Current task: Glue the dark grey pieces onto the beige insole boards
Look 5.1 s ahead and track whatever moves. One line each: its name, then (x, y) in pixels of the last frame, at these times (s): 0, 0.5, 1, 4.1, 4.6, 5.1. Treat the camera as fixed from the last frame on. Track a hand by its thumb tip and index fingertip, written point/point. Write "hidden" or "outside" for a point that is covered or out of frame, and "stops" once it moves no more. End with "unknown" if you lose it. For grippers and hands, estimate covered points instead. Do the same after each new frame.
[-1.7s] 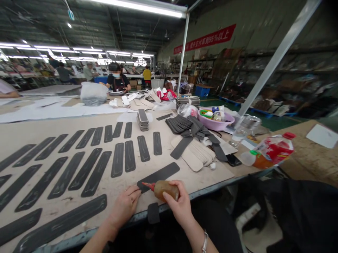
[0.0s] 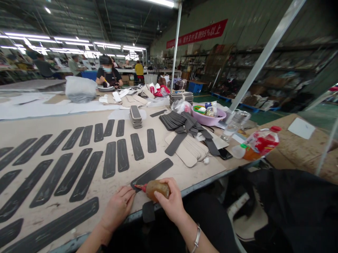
amber glue bottle with red nozzle: (157, 190) (180, 177) (165, 183) hidden hidden hidden
dark grey strip: (152, 174) (152, 174) (152, 174) hidden (153, 118) (162, 127)
right hand: (159, 193)/(161, 185) (182, 178)/(184, 173) (169, 185)/(170, 179) unknown

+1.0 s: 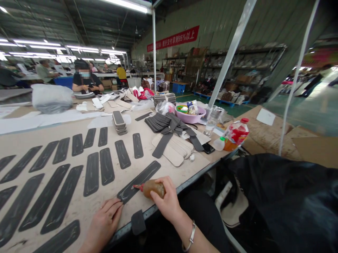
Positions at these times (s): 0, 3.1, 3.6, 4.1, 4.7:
amber glue bottle with red nozzle: (153, 189) hidden hidden hidden (186, 171)
dark grey strip: (139, 181) hidden (138, 122) (148, 131) (148, 131)

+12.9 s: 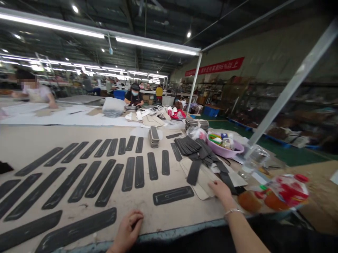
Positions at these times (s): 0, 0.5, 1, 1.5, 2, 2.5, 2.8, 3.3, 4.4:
dark grey strip: (128, 174) (128, 174) (128, 174) (129, 170) (136, 188) (147, 215) (157, 213) (159, 215) (159, 215)
beige insole board: (207, 179) (238, 173) (168, 217) (158, 216) (163, 214) stops
left hand: (141, 219)/(144, 221) (130, 201)/(131, 203) (125, 191)/(125, 196) (128, 185)/(127, 188) unknown
right hand: (211, 183)/(212, 186) (245, 170)/(243, 167) (188, 211)/(186, 207) (178, 211)/(178, 198) (166, 185)/(162, 182) (179, 213)/(179, 223) (185, 211)/(186, 209) (186, 212)/(186, 215) (187, 211)/(187, 212)

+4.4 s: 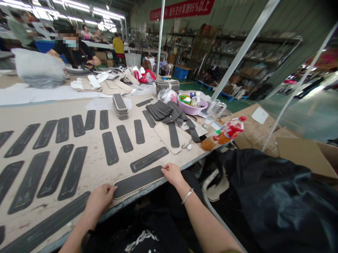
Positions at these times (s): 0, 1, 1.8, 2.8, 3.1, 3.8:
left hand: (115, 187)/(113, 197) (115, 188)/(112, 197) (115, 187)/(112, 196) (115, 187)/(112, 195) (115, 187)/(112, 195) (118, 187)/(118, 183)
right hand: (163, 170)/(163, 171) (163, 170)/(164, 172) (163, 170)/(164, 172) (141, 187)/(141, 172) (128, 201)/(130, 179) (153, 182)/(157, 167)

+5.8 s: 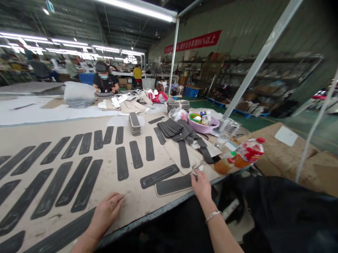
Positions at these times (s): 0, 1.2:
dark grey strip: (184, 154) (138, 207)
left hand: (125, 201)/(127, 199) (125, 179)/(125, 183)
right hand: (197, 176)/(198, 170) (170, 205)/(167, 200)

